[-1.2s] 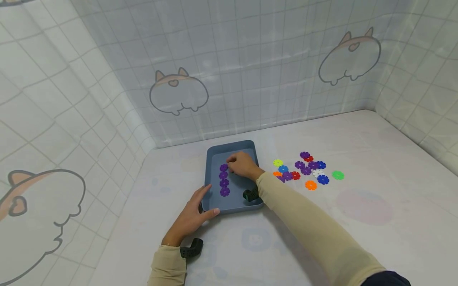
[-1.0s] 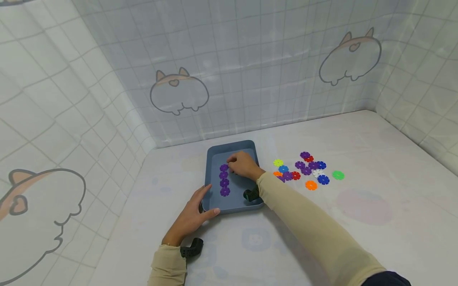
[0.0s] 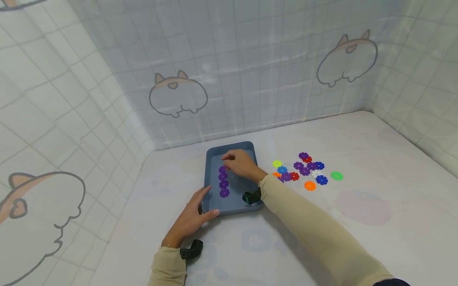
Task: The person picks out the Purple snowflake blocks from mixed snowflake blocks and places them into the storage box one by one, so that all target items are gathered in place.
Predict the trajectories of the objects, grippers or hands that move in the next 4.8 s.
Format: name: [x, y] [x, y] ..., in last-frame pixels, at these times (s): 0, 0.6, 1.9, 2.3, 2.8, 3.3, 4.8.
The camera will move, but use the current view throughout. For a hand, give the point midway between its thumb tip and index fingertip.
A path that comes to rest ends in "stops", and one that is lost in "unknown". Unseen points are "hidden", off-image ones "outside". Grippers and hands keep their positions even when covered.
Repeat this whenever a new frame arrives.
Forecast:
right hand: [217, 162] [234, 164] [283, 160] [296, 159] [302, 160] [299, 168] [298, 168]

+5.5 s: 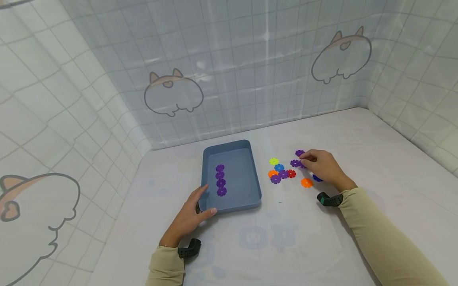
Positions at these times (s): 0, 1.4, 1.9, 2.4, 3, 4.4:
purple snowflake block: [302, 165] [299, 162] [295, 162] [292, 160] [289, 161] [282, 164]
right hand: [296, 161] [293, 158] [291, 159] [287, 160] [285, 162] [276, 165]

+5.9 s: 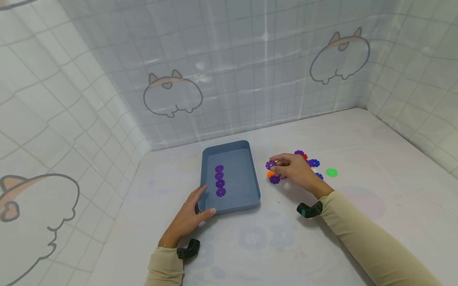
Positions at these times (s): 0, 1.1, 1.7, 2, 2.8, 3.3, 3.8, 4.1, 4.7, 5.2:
purple snowflake block: [270, 164] [241, 157] [232, 157] [228, 157] [222, 159] [223, 160] [221, 161] stops
right hand: [264, 165] [234, 157] [226, 156] [221, 155] [217, 157] stops

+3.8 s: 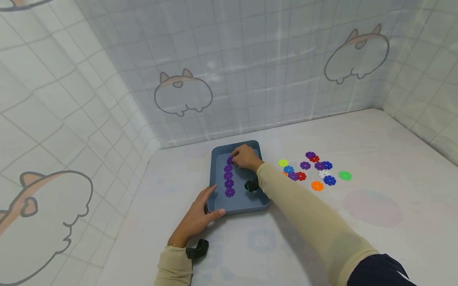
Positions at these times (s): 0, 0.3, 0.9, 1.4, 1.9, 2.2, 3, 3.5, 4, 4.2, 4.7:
right hand: [225, 158] [224, 158] [224, 157] [223, 158] [224, 158] [224, 157] [240, 153] [272, 163] [287, 168] [288, 170] [286, 174]

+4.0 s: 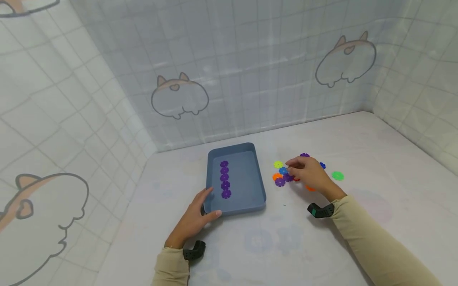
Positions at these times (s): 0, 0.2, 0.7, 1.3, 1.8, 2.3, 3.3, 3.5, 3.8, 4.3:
purple snowflake block: [288, 177] [288, 177] [286, 176] [287, 174] [287, 172] [288, 172] [289, 168] [289, 168] [286, 167] [277, 167]
right hand: [282, 169] [283, 170] [282, 175] [282, 174] [283, 173] [284, 172] [284, 166] [284, 166] [282, 165] [272, 165]

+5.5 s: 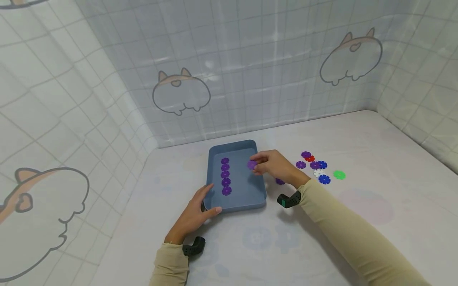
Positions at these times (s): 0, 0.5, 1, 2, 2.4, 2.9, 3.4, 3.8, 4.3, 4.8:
purple snowflake block: [252, 165] [241, 173] [239, 175] [238, 184] [238, 185] [236, 188] stops
right hand: [246, 165] [235, 172] [233, 176] [232, 184] [232, 186] stops

